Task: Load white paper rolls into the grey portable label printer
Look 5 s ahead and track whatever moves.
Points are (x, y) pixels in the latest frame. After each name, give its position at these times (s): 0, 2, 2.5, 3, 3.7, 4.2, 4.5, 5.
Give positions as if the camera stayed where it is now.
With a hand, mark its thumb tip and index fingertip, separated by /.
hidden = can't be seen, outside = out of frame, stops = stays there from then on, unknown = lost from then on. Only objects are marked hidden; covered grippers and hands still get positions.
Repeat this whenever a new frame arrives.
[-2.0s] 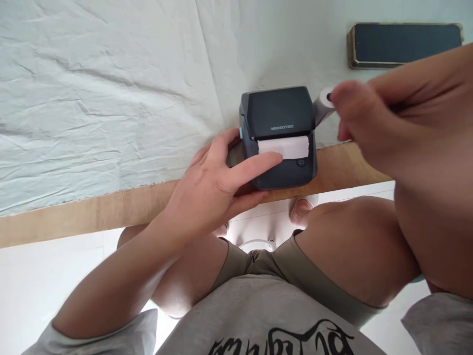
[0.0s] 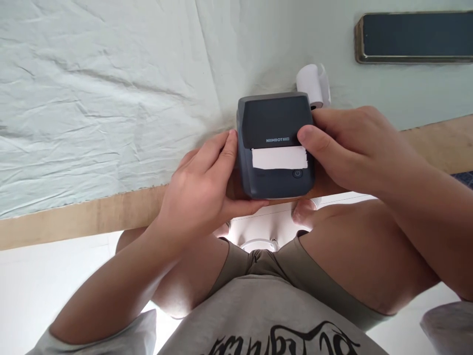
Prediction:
white paper roll with narrow core: (313, 86) (313, 86) (313, 86) (313, 86) (321, 90) (326, 94) (329, 96) (352, 68)
white paper roll with wide black core: (279, 158) hidden hidden (369, 78) (400, 58) stops
left hand: (267, 198)/(253, 132) (269, 189)/(257, 128) (264, 191)/(250, 127) (264, 189)/(244, 130) (264, 192)/(249, 131) (267, 194)/(248, 130) stops

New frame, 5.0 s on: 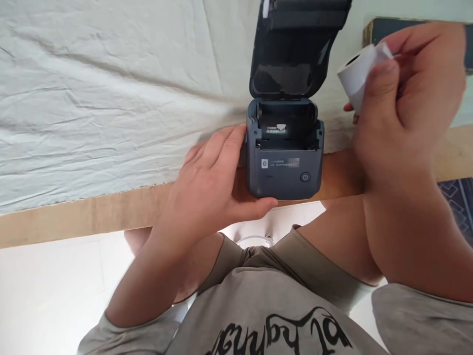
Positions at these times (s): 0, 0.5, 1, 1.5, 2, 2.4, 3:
white paper roll with narrow core: (364, 77) (333, 94) (301, 112) (282, 129) (287, 147) (284, 155) (283, 168)
left hand: (267, 197)/(252, 130) (265, 196)/(251, 129) (270, 198)/(249, 128) (269, 199)/(261, 119) (272, 197)/(278, 158) (269, 195)/(273, 163) (263, 195)/(265, 137)

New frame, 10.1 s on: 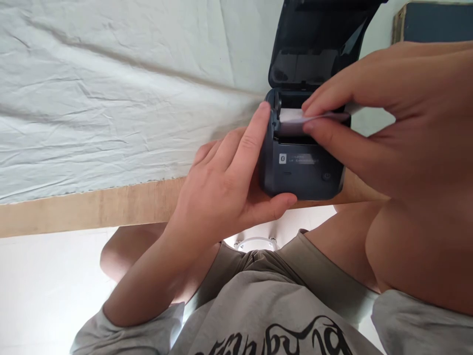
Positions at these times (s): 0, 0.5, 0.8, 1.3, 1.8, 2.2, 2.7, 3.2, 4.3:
white paper roll with wide black core: (303, 120) (307, 146) (307, 150) (305, 163) (305, 163) (305, 163) (305, 163) (305, 163) outside
left hand: (303, 194)/(279, 126) (292, 193)/(296, 163) (287, 189)/(292, 171) (287, 190)/(288, 132) (288, 192)/(280, 128) (288, 201)/(273, 122) (286, 197)/(266, 123) (297, 200)/(263, 123) (290, 196)/(259, 123)
right hand: (310, 108)/(301, 127) (364, 67)/(335, 52) unknown

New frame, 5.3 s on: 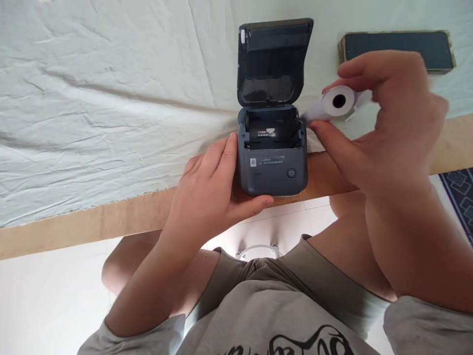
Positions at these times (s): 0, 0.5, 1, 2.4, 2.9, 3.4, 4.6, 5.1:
white paper roll with narrow core: (330, 105) (317, 122) (303, 97) (275, 148) (275, 158) (275, 158) (275, 158) (276, 144)
left hand: (267, 194)/(242, 137) (271, 197)/(239, 133) (269, 195)/(239, 135) (269, 195)/(265, 168) (269, 194)/(254, 135) (269, 200)/(244, 133) (264, 187)/(239, 141) (270, 191)/(238, 140)
right hand: (311, 130)/(319, 84) (321, 138)/(301, 107) (294, 125)/(291, 93) unknown

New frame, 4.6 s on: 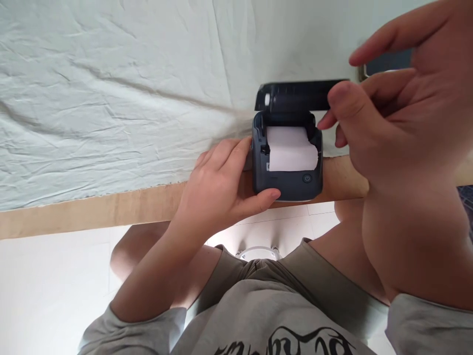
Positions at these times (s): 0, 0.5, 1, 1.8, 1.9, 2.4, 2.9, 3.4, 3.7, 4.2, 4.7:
white paper roll with narrow core: (290, 146) (290, 145) (399, 77) (336, 118) stops
white paper roll with wide black core: (393, 86) (393, 86) (393, 86) (393, 86) (393, 86) (400, 87) (353, 98) (290, 113) (285, 126) (294, 143) (299, 157)
left hand: (277, 186)/(253, 139) (285, 189)/(253, 138) (279, 193)/(255, 140) (281, 192)/(253, 140) (281, 192)/(254, 140) (280, 190)/(256, 140) (281, 190)/(256, 139) (280, 188)/(255, 139) (280, 191)/(254, 139) (284, 201)/(280, 155) (284, 203)/(278, 157)
right hand: (328, 89)/(333, 74) (289, 146)/(281, 125) (363, 76)/(346, 84) (346, 122)/(404, 37) (344, 123)/(394, 45) (356, 114)/(409, 65) unknown

